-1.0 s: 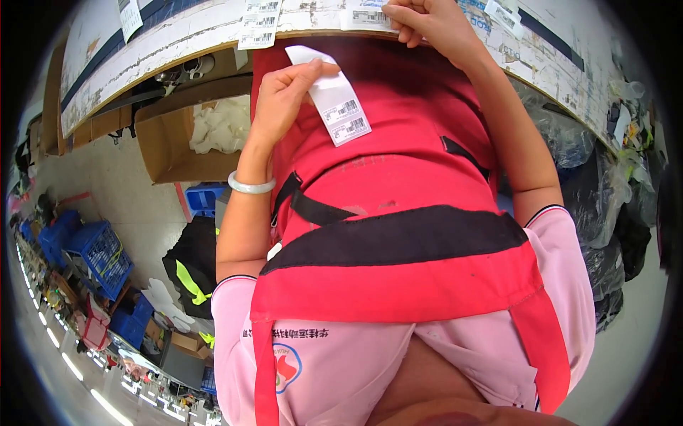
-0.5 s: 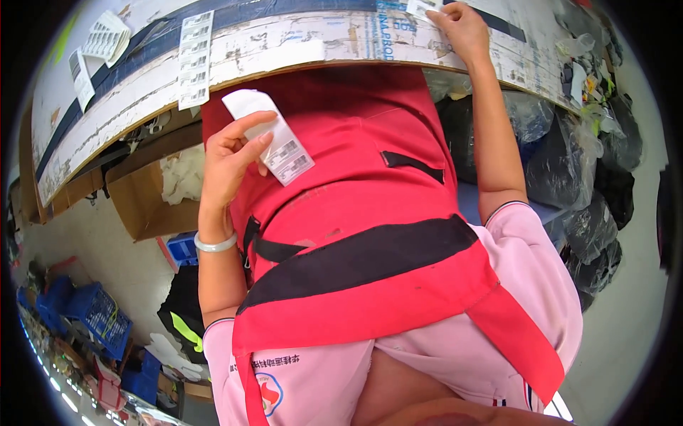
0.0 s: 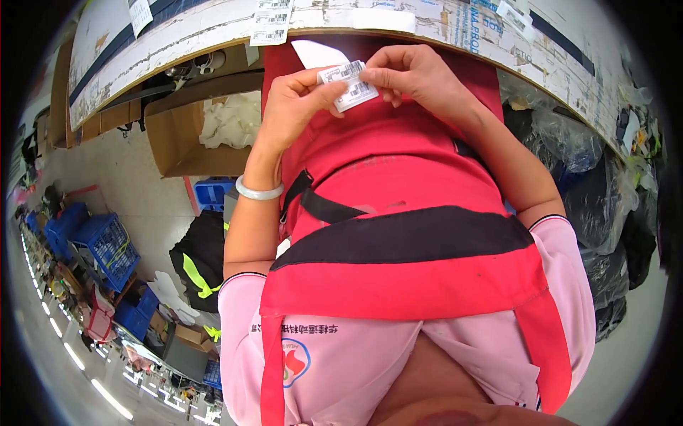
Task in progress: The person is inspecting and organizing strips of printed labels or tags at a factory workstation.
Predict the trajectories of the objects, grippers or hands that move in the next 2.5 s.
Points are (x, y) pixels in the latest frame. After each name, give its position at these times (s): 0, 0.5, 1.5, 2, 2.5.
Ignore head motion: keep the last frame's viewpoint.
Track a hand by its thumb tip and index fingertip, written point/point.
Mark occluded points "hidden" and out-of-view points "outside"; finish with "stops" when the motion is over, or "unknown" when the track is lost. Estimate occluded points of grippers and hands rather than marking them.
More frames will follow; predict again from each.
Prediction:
white barcode label strip: (329, 62) (330, 69) (336, 83) (337, 83) (334, 74)
small white barcode label: (355, 94) (364, 44) (373, 17) (371, 20) (510, 11)
left hand: (341, 83)/(348, 74) (324, 65)/(347, 83) (331, 65)/(346, 77) (331, 66)/(347, 78) (328, 73)/(339, 72)
right hand: (367, 80)/(368, 86) (385, 39)/(382, 42) (393, 11)/(396, 16) (392, 11)/(395, 18) (508, 9)/(510, 16)

